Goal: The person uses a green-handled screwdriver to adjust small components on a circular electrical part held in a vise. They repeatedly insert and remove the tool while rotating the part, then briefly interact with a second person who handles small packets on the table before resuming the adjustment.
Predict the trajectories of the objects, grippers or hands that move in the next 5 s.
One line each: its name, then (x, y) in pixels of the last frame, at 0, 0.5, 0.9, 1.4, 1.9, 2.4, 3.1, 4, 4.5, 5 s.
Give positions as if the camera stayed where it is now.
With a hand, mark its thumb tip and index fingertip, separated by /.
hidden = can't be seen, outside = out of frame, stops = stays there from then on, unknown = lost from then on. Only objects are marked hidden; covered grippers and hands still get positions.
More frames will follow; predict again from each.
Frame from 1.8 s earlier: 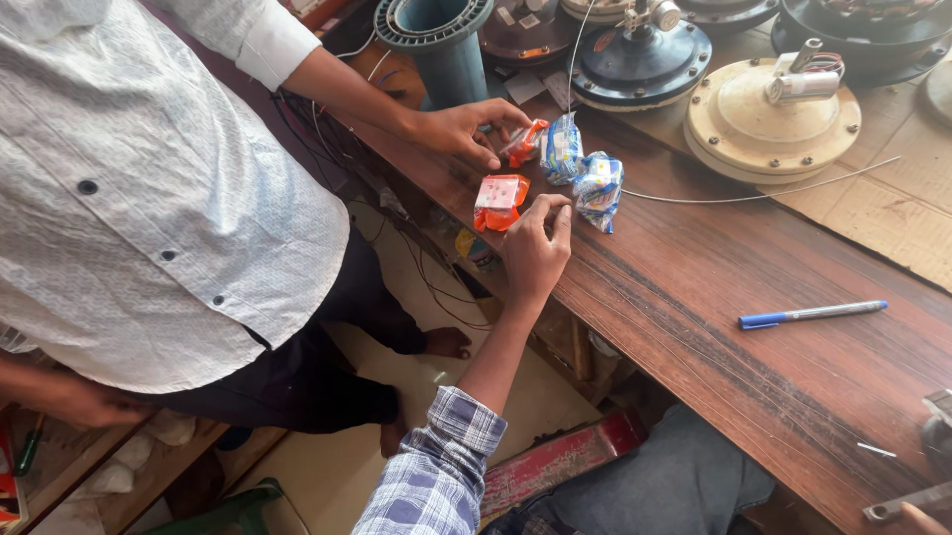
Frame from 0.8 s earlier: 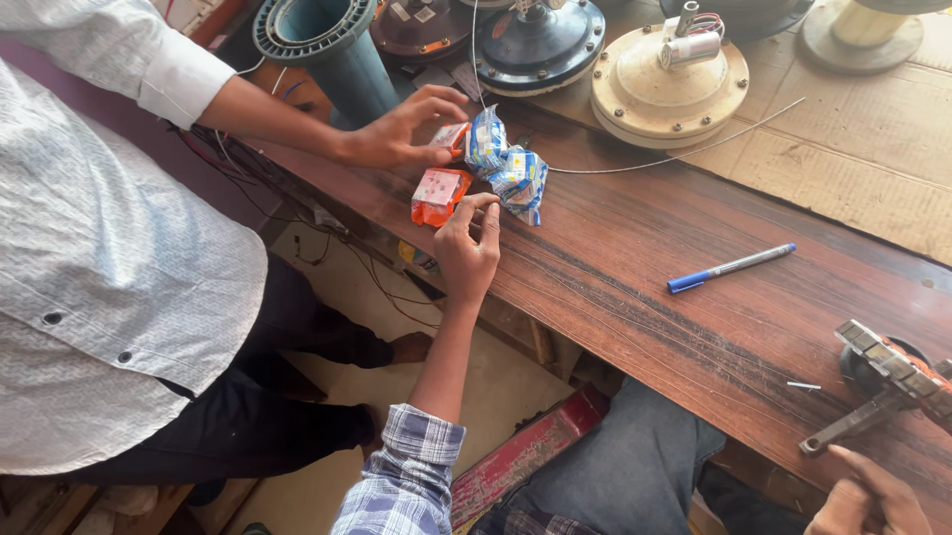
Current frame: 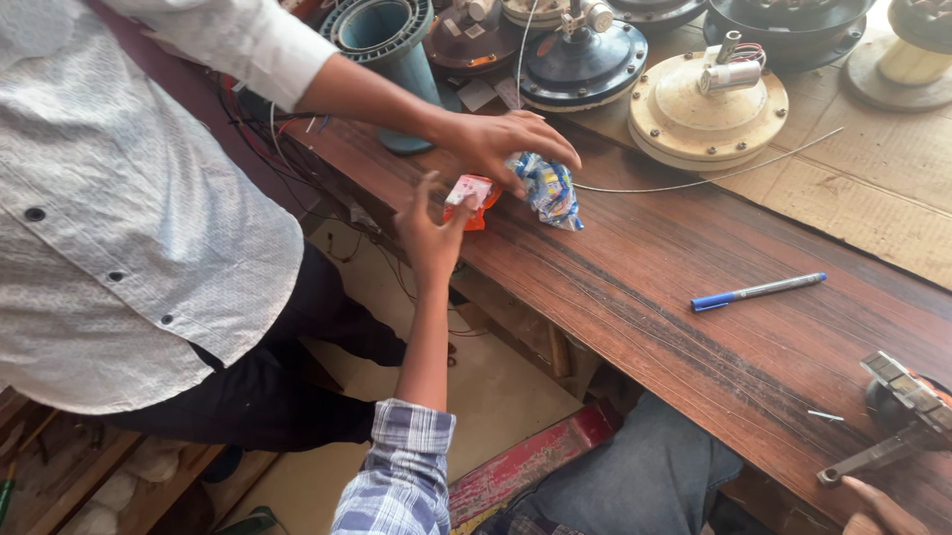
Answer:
circular fan stator with shaft: (907, 404) (907, 404) (907, 404) (907, 404) (907, 404) (932, 420) (939, 416) (934, 418) (950, 444) (940, 439)
orange packet: (470, 201) (470, 176) (464, 173) stops
left hand: (475, 193)/(431, 161) (488, 185)/(453, 146) (485, 182)/(453, 172) (476, 187)/(472, 189) (574, 285)/(581, 280) (802, 445)/(878, 462) (876, 458)/(884, 440) (919, 435)/(913, 437) (921, 461)/outside (915, 460)/outside
right hand: (830, 471)/(814, 440) (858, 442)/(838, 430) (813, 454)/(796, 424) (824, 435)/(808, 418) (829, 474)/(820, 442) (849, 498)/(831, 471) outside outside outside outside

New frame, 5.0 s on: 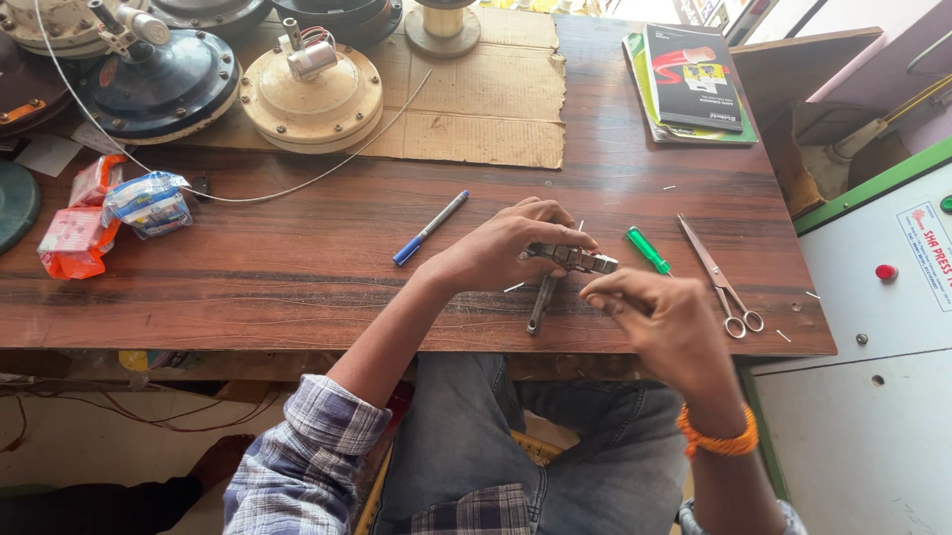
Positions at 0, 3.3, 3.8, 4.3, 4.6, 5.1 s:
left hand: (563, 280)/(604, 245) (215, 217)/(94, 157) (373, 316)/(356, 292) (378, 335)/(367, 314) (372, 331)/(365, 309) (370, 330)/(369, 317)

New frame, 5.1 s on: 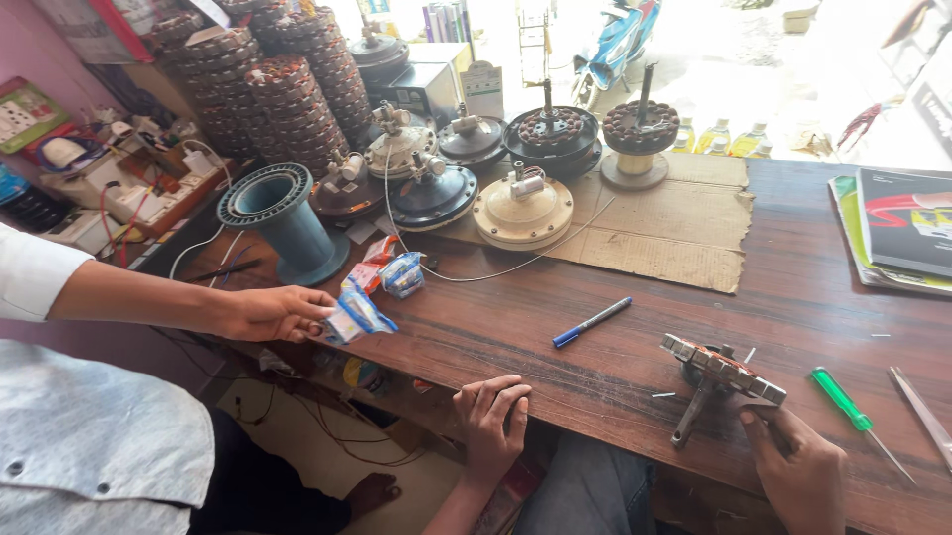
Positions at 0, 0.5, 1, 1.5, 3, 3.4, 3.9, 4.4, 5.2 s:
left hand: (526, 397)/(527, 385) (526, 395)/(528, 387) (522, 383)/(525, 376) (516, 383)/(519, 375) (520, 402)/(524, 395) (519, 410)/(524, 404) stops
right hand: (745, 414)/(754, 400) (748, 416)/(756, 402) (731, 398)/(739, 383) (715, 393)/(720, 379) (743, 446)/(750, 435) (746, 459)/(751, 446) (744, 461)/(747, 451) (742, 456)/(744, 446) (740, 462)/(739, 455)

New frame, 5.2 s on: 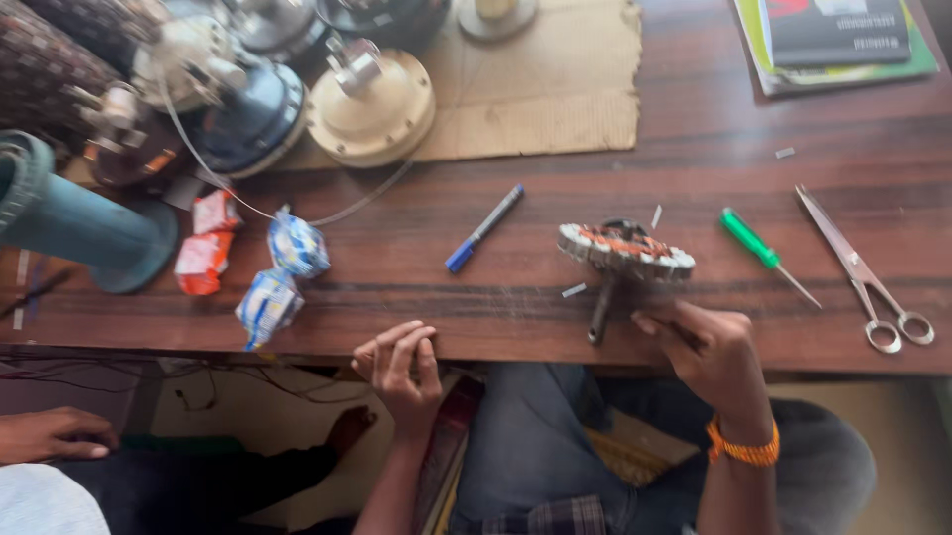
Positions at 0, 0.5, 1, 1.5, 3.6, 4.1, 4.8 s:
left hand: (427, 340)/(431, 333) (428, 336)/(431, 328) (518, 337)/(527, 317) (605, 300)/(638, 267) unknown
right hand: (651, 322)/(649, 316) (640, 323)/(638, 315) (646, 312)/(640, 291) (648, 303)/(640, 291) unknown

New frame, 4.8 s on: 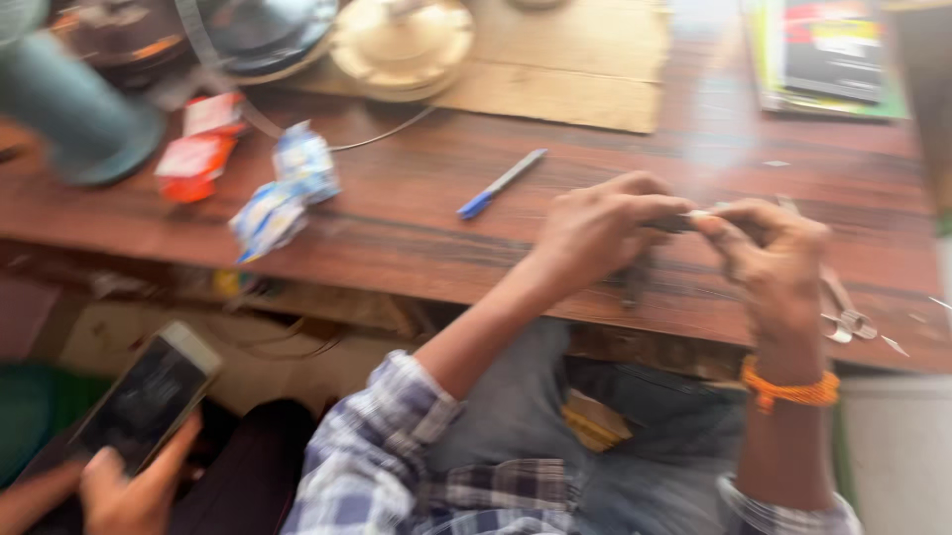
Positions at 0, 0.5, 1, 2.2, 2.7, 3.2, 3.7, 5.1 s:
circular fan stator with shaft: (657, 230) (653, 226) (644, 220) (636, 212) (647, 220) (635, 218) (642, 218) (652, 223)
left hand: (668, 240)/(691, 205) (654, 243)/(674, 211) (638, 237)/(675, 202) (637, 232)/(634, 237) (653, 247)/(691, 168) (639, 242)/(691, 191) (637, 243)/(691, 202) (648, 246)/(690, 172)
right hand: (697, 217)/(697, 215) (685, 238)/(683, 237) (644, 264)/(647, 261) (661, 182)/(661, 178) (685, 180)/(690, 176) (674, 230)/(675, 224) (649, 250)/(648, 245) (705, 193)/(714, 190)

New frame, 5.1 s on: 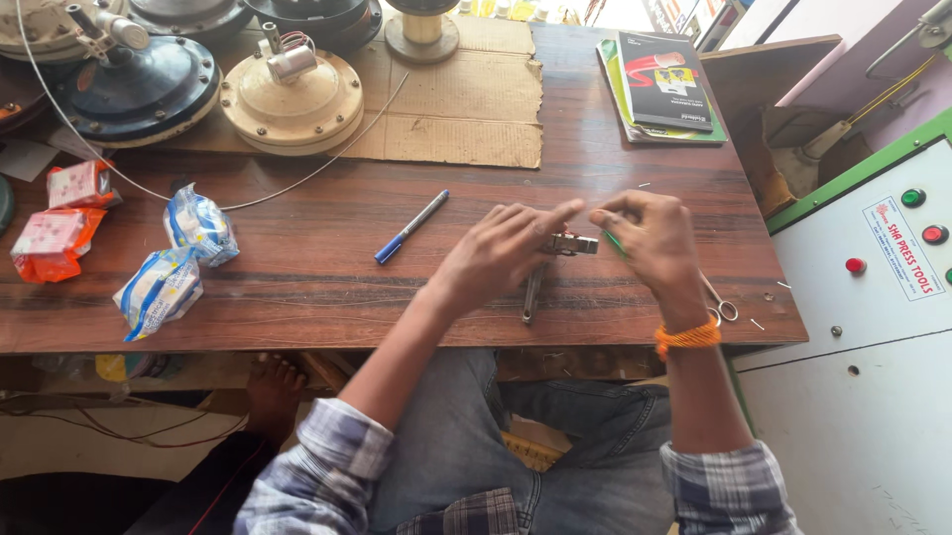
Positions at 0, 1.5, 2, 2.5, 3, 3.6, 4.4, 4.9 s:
circular fan stator with shaft: (553, 245) (532, 237) (549, 242) (554, 246) (549, 243) (552, 245) (532, 237) (556, 245)
left hand: (553, 266)/(575, 198) (539, 258)/(529, 264) (559, 266)/(560, 220) (551, 264)/(577, 213) (548, 263)/(578, 220) (540, 265)/(578, 230) (539, 252)/(539, 257) (554, 265)/(578, 188)
right hand: (593, 214)/(600, 211) (555, 217)/(555, 212) (563, 208)/(565, 204) (613, 227)/(611, 228) (586, 274)/(573, 262) (549, 293)/(541, 280) (553, 211)/(554, 205) (592, 221)/(593, 220)

